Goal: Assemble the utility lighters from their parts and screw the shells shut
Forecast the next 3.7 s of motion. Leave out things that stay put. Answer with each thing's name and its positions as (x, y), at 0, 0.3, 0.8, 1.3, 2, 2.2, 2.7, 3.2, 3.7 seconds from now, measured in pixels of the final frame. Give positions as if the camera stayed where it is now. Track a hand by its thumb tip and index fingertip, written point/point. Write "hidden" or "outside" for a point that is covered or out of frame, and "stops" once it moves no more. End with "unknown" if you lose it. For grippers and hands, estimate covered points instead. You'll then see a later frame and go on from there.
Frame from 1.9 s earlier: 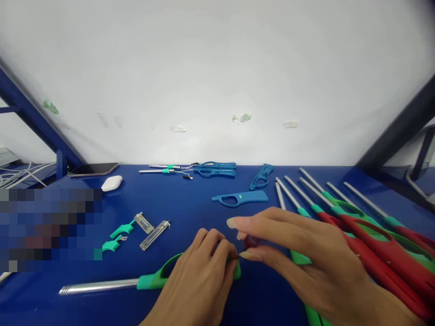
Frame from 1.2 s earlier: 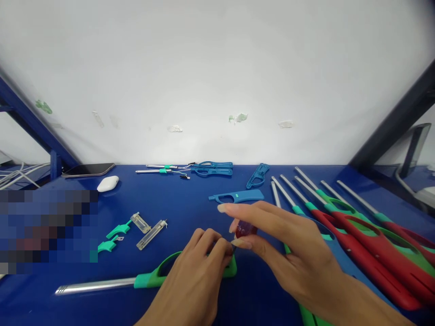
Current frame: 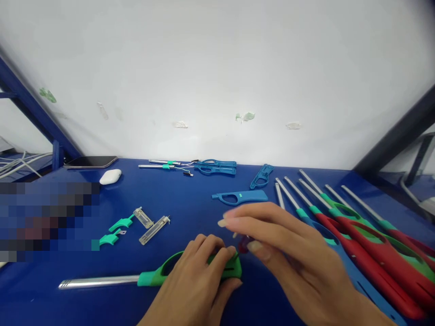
screwdriver with red and purple handle: (244, 245) (240, 246) (242, 247) (243, 245) (244, 246) (243, 250) (239, 251) (242, 249) (241, 254)
left hand: (224, 271)/(236, 256) (224, 272)/(237, 253) (226, 275)/(238, 255) (226, 272)/(237, 252) (228, 278)/(234, 259) (231, 277)/(235, 256) (234, 281)/(235, 258) (226, 277)/(235, 256) (226, 273)/(234, 256)
right hand: (249, 244)/(221, 229) (245, 242)/(218, 231) (248, 246)/(227, 227) (245, 247)/(227, 235) (250, 248)/(233, 223) (249, 251)/(233, 248) (252, 255)/(223, 238) (236, 260)/(223, 219) (249, 258)/(227, 246)

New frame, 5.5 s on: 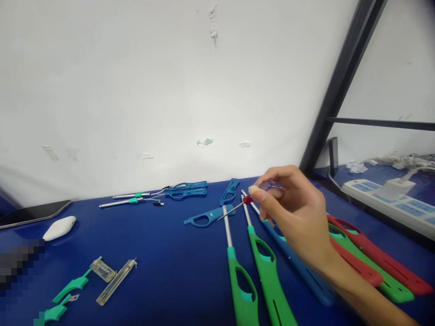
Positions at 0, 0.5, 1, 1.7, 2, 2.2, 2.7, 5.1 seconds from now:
green utility lighter: hidden (252, 245) (235, 232) stops
screwdriver with red and purple handle: (248, 199) (245, 199) (218, 233) hidden hidden hidden hidden (193, 264)
blue lighter shell half: (230, 191) (230, 191) (230, 191) (230, 191) (230, 191) (230, 191) (217, 198) hidden
right hand: (249, 188)/(261, 187) (246, 190)/(258, 184) (216, 227)/(224, 221) (224, 233)/(217, 237) (232, 212)/(217, 212) (227, 206)/(215, 196) (214, 206)/(211, 198) unknown

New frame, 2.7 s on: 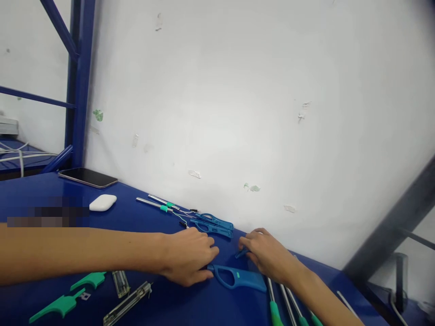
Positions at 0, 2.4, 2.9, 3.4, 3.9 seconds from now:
blue lighter shell half: (245, 251) hidden outside outside outside
metal nozzle tube with green collar and wires: (164, 208) (164, 203) (126, 257) outside outside
left hand: (209, 277)/(208, 261) (159, 211)/(164, 201) (111, 271)/(118, 250) outside outside

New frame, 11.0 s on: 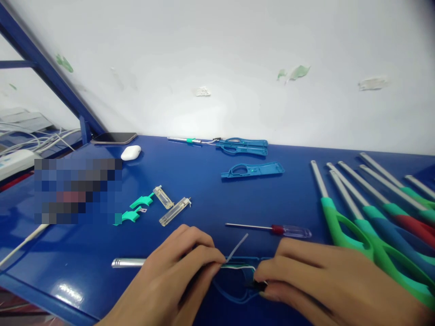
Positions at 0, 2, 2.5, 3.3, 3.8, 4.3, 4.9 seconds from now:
metal nozzle tube with green collar and wires: (173, 263) (173, 263) (162, 266) (136, 271) (139, 272) (137, 271) (143, 261)
green plastic trigger: (128, 216) hidden (183, 265) (241, 282) (242, 285) (242, 282) (240, 273)
right hand: (265, 276)/(257, 288) (283, 282)/(262, 276) unknown

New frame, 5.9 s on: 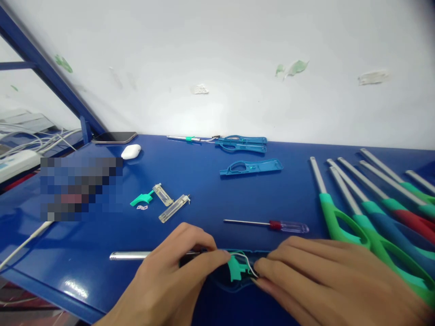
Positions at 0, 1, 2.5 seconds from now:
metal nozzle tube with green collar and wires: (143, 255) (148, 256) (152, 256)
left hand: (201, 251)/(231, 258) (223, 269)/(235, 268) (223, 271)/(236, 272)
right hand: (273, 276)/(253, 277) (273, 284)/(257, 283) (274, 256)/(251, 270)

